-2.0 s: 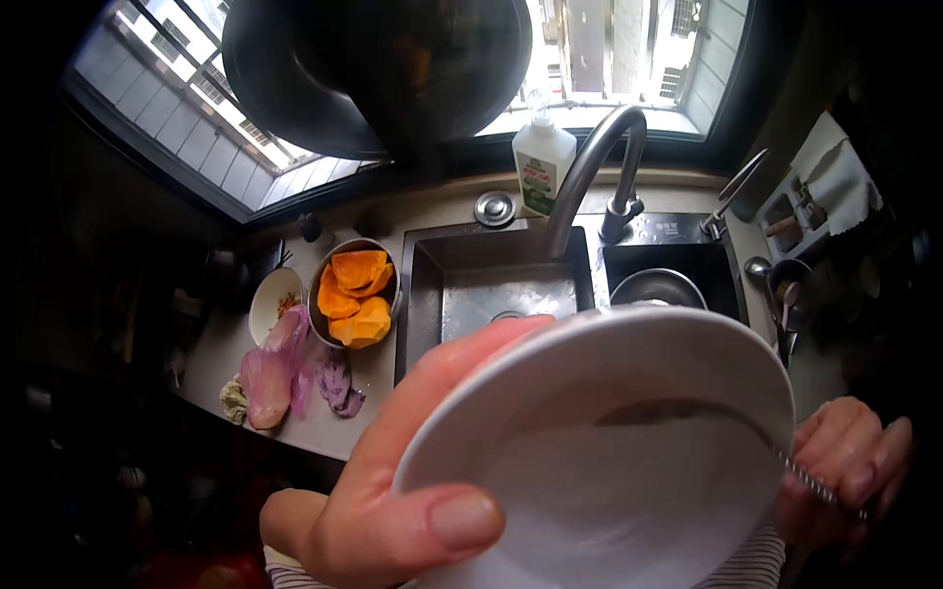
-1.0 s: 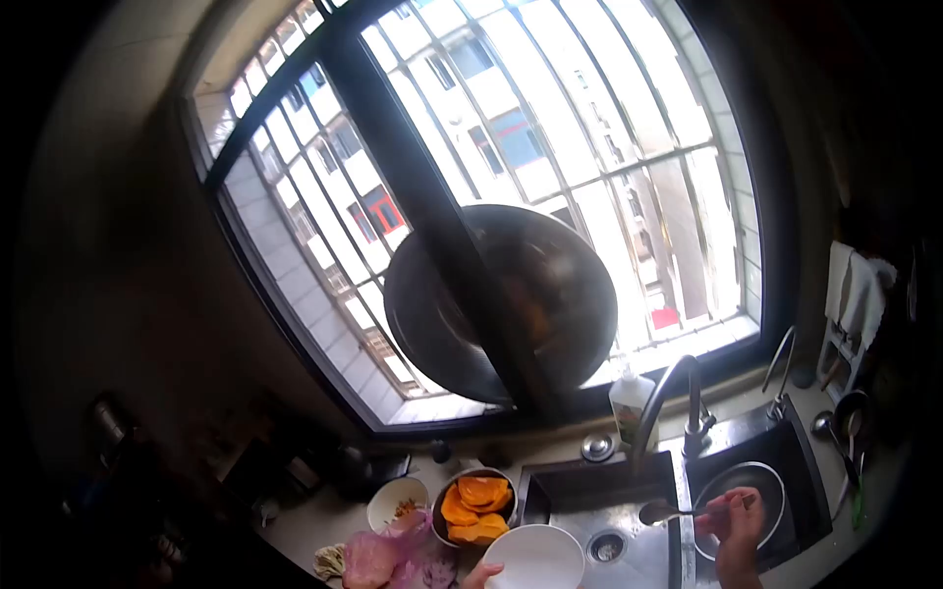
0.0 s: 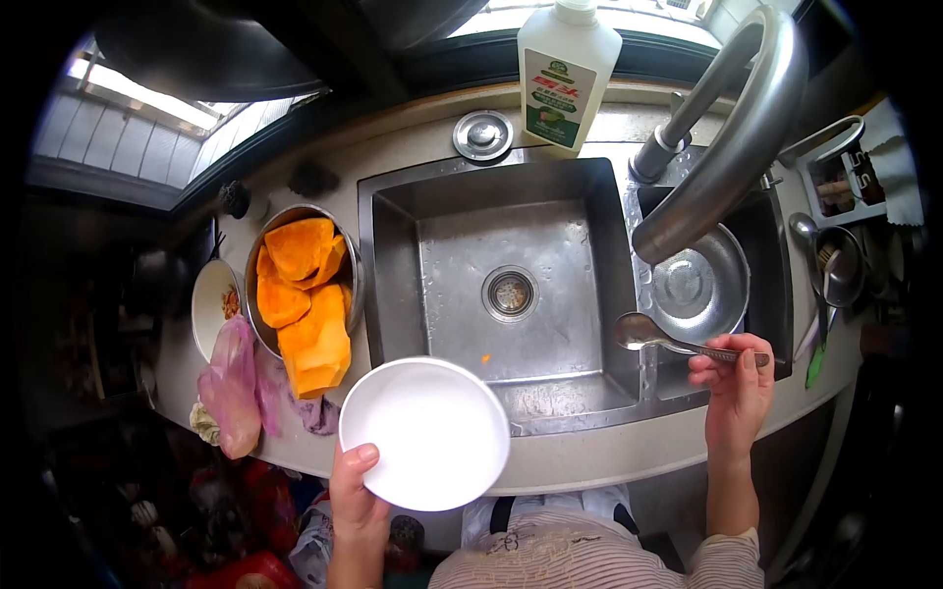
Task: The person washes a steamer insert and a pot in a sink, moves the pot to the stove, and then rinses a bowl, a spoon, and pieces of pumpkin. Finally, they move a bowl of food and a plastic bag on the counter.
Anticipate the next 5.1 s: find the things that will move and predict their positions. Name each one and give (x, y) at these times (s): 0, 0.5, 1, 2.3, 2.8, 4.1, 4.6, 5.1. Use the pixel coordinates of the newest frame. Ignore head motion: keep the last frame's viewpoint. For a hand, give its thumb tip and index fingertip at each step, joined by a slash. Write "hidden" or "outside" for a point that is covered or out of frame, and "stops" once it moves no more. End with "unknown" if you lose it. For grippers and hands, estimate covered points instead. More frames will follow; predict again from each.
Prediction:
small white bowl: (424, 433) (545, 573) hidden (417, 396) (405, 363) (539, 288) (531, 278) (527, 271)
metal spoon: (681, 346) hidden hidden (760, 321) (749, 268) (592, 298) (574, 287) (537, 282)
left hand: (367, 451)/(383, 403) outside/(324, 361) unknown
right hand: (754, 351)/(735, 340) (780, 363)/(761, 349) (808, 364)/(786, 350) (822, 340)/(810, 317) (817, 337)/(799, 322) (616, 336)/(610, 326) (695, 183)/(689, 172) (701, 149)/(699, 146)

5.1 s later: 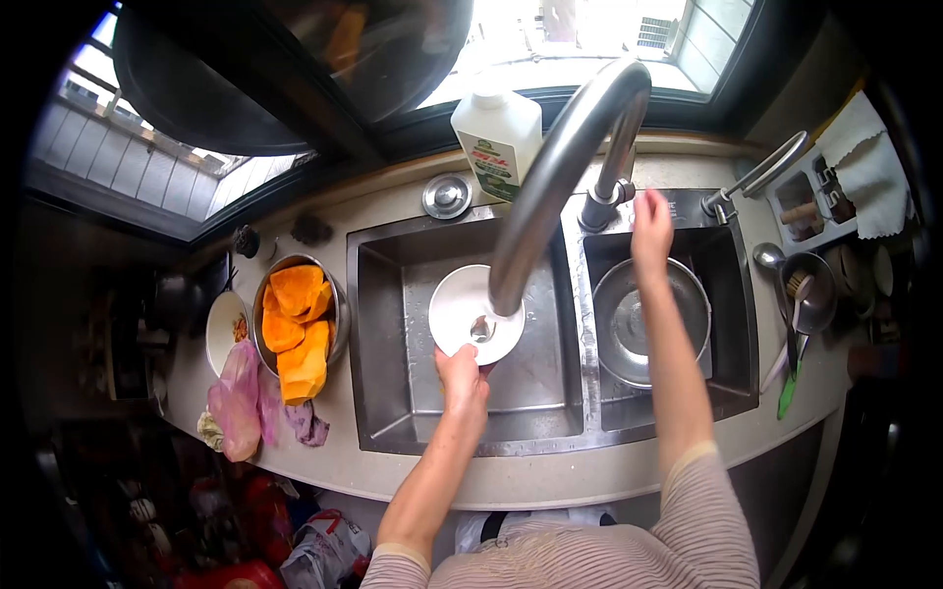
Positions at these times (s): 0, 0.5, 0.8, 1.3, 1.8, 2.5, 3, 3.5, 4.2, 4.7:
small white bowl: (476, 315) (491, 350) (497, 366) (473, 350) (400, 328) (394, 342) (398, 339) (254, 263) (296, 251) (286, 266)
metal spoon: (485, 324) (493, 348) (465, 338) hidden hidden (381, 391) (295, 336) (238, 293) (280, 273) (290, 285)
metal bowl of pumpkin pieces: (301, 314) (301, 314) (301, 314) (301, 314) (301, 314) (301, 314) (301, 314) (301, 314) (344, 342) (482, 327)
long pumpkin piece: (304, 364) (304, 364) (304, 364) (304, 364) (304, 364) (304, 364) (304, 364) (304, 364) (348, 413) (474, 396)
left hand: (475, 351)/(454, 320) (478, 339)/(442, 304) (476, 340)/(480, 330) (459, 346)/(458, 310) (384, 352)/(372, 314) (378, 363)/(361, 329) (376, 366)/(343, 331) (232, 281)/(237, 274) (271, 257)/(279, 259) (276, 287)/(284, 291)
right hand: (639, 195)/(641, 192) (519, 325)/(514, 311) (515, 335)/(522, 335) (510, 343)/(504, 336) (513, 335)/(507, 330) (489, 363)/(481, 372) (504, 332)/(497, 322) (387, 339)/(390, 329) (385, 367)/(390, 327) (519, 372)/(530, 340)

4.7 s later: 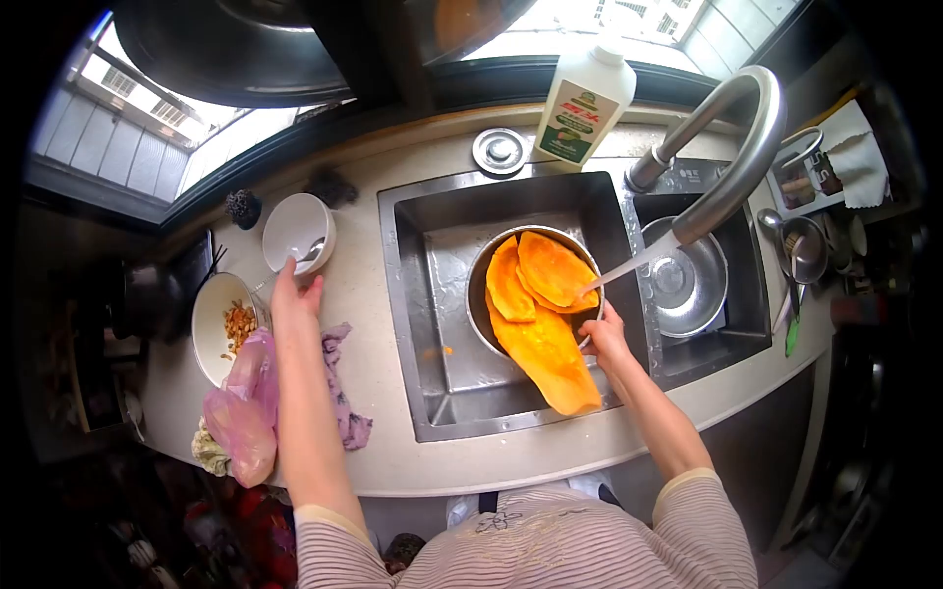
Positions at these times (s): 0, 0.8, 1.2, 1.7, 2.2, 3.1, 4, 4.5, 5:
metal spoon: (308, 256) (294, 252) stops
long pumpkin piece: (548, 358) (543, 353) (543, 353) (543, 353) (543, 353) (543, 309) (574, 331) stops
purple dishcloth: (343, 395) (343, 395) (343, 395) (364, 238) (399, 177) stops
left hand: (292, 258)/(299, 265) (536, 302)/(520, 274) (386, 390)/(368, 374) (386, 235)/(389, 218) (501, 272)/(485, 251) (539, 311)/(518, 283) (507, 279)/(488, 272) (509, 282)/(486, 268) (509, 290)/(500, 279)
right hand: (583, 329)/(585, 297) (541, 300)/(526, 269) (548, 310)/(542, 299) (553, 300)/(548, 287) (560, 315)/(555, 302) (594, 307)/(577, 307) (587, 371)/(588, 362) stops

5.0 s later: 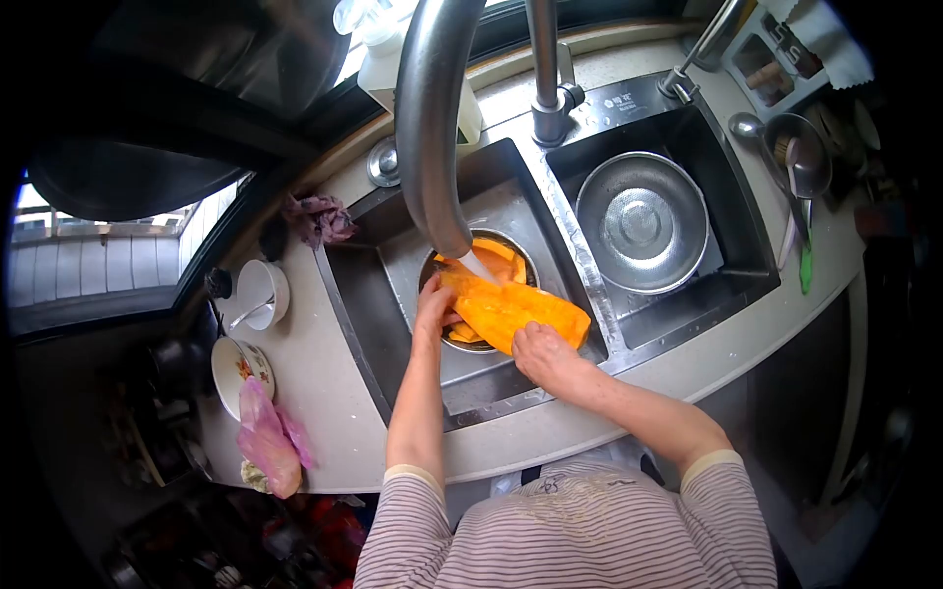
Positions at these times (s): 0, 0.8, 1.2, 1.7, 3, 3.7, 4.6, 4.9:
metal bowl of pumpkin pieces: (477, 287) (477, 287) (477, 287) (477, 287) (471, 292) (423, 300) (440, 296) (473, 282)
long pumpkin piece: (516, 314) (514, 310) (519, 310) (522, 313) (437, 340) (469, 355) (496, 326) (507, 307)
left hand: (453, 286)/(449, 275) (445, 286)/(446, 273) (451, 284)/(450, 270) (451, 283)/(450, 271) (407, 328)/(423, 319) (414, 310)/(445, 293) (446, 285)/(456, 278) (492, 302)/(470, 296)
right hand: (530, 359)/(530, 349) (534, 351)/(537, 343) (536, 348)/(539, 339) (538, 348)/(539, 339) (513, 274)/(531, 250) (485, 301)/(484, 258) (517, 284)/(520, 257) (519, 293)/(533, 281)

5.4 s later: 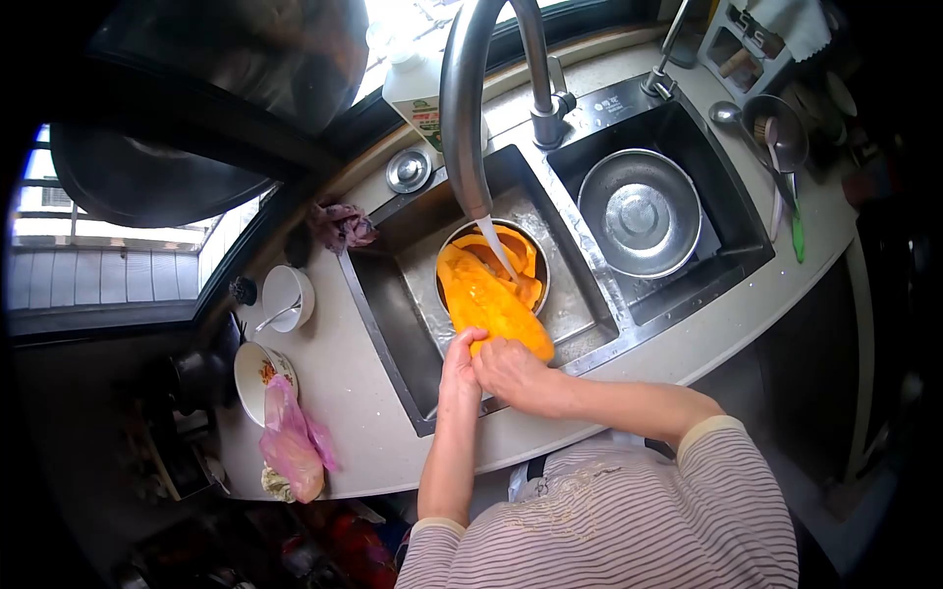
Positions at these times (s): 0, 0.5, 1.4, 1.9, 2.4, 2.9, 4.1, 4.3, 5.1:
long pumpkin piece: (491, 306) (476, 279) (475, 278) (475, 278) (487, 279) (489, 277) (495, 270) (501, 277) (501, 311)
left hand: (484, 330)/(491, 315) (494, 285)/(494, 276) (437, 333)/(441, 337) (418, 313)/(405, 284) (443, 329)/(441, 315) (445, 337)/(446, 315) (486, 322)/(465, 315) (502, 333)/(477, 309) (493, 367)/(495, 328)
right hand: (501, 371)/(494, 362) (530, 288)/(519, 263) unknown

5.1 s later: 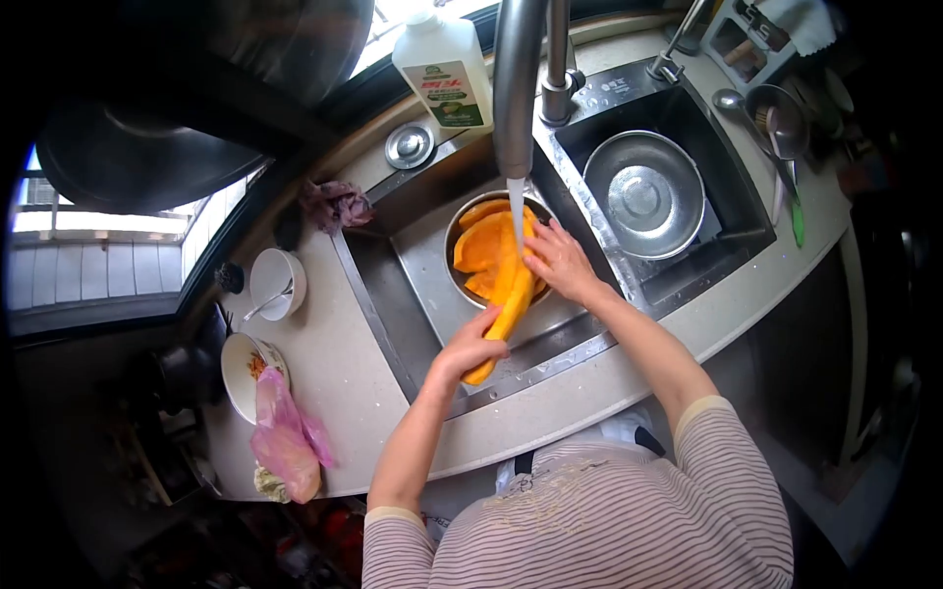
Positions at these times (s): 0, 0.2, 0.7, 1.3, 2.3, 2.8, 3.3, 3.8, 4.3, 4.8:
metal bowl of pumpkin pieces: (501, 250) (501, 250) (501, 250) (501, 250) (501, 250) (501, 250) (501, 250) (513, 253) (499, 256) (470, 248)
long pumpkin piece: (508, 292) (492, 301) (495, 305) (510, 264) (517, 261) (501, 306) (504, 307) (492, 287) (515, 243) (480, 260)
left hand: (502, 350)/(502, 310) (476, 341)/(505, 310) (472, 328)/(509, 308) (515, 316)/(502, 273) (498, 257)/(490, 251) (498, 327)/(484, 305) (499, 333)/(501, 318) (492, 315)/(478, 294) (511, 245)/(462, 236) (466, 258)/(477, 242)
right hand: (527, 264)/(524, 243) (525, 262)/(525, 241) (488, 234)/(490, 225) (506, 241)/(509, 222) (516, 241)/(538, 225) (576, 107)/(580, 93) (563, 54)/(557, 50) (546, 263)/(564, 244) (544, 255)/(545, 240) (510, 244)/(488, 203)

